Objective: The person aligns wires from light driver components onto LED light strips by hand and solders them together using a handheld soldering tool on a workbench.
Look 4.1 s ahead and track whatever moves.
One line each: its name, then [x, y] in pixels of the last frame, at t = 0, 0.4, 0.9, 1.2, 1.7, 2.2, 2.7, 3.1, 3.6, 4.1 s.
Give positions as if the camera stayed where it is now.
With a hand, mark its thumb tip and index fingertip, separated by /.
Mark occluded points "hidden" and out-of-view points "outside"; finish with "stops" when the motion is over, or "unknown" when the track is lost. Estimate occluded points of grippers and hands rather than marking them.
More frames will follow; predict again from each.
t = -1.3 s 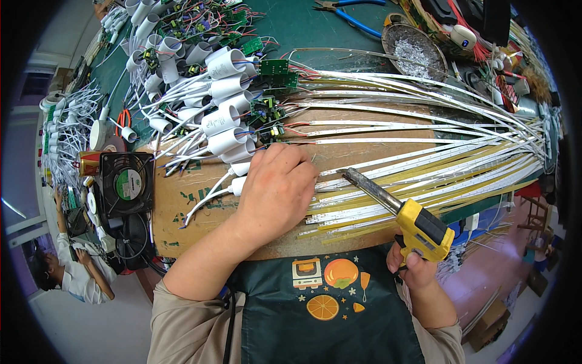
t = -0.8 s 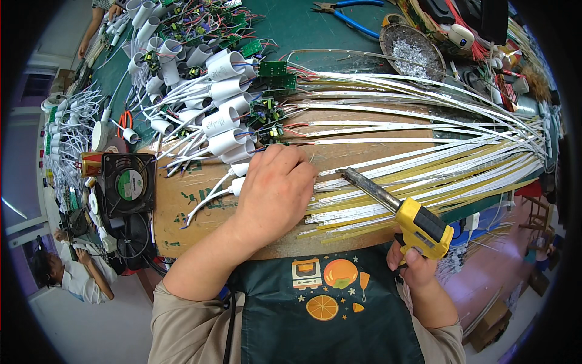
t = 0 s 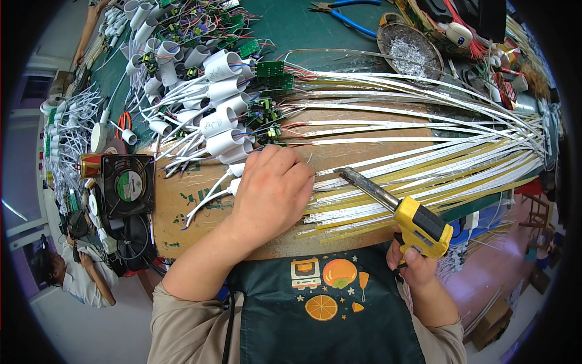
yellow soldering gun: [413, 220] [402, 221] [399, 221] [427, 210] [499, 122] [439, 199] [417, 216] stops
right hand: [406, 255]/[401, 221] [394, 259]/[388, 224] [396, 256]/[386, 228] [418, 248]/[408, 212] [487, 154]/[479, 125] [423, 245]/[422, 195] [415, 255]/[397, 224] [415, 249]/[397, 221] [412, 249]/[398, 222] [409, 249]/[399, 224]

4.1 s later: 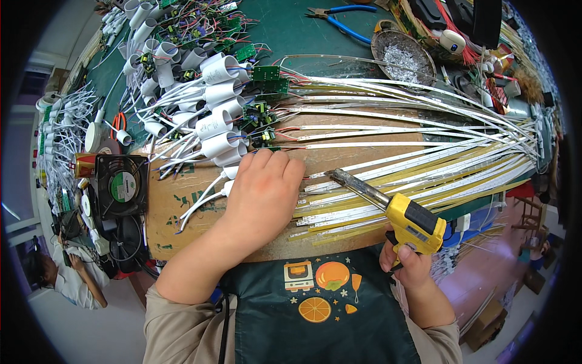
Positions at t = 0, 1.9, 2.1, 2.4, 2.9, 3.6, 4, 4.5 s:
yellow soldering gun: [406, 217] [396, 218] [397, 218] [409, 216] [434, 202] [434, 201] [445, 184] [447, 183]
right hand: [401, 250]/[391, 226] [395, 253]/[381, 234] [396, 253]/[382, 230] [405, 254]/[390, 221] [422, 240]/[408, 204] [421, 239]/[407, 203] [449, 215]/[422, 193] [452, 212]/[422, 192]

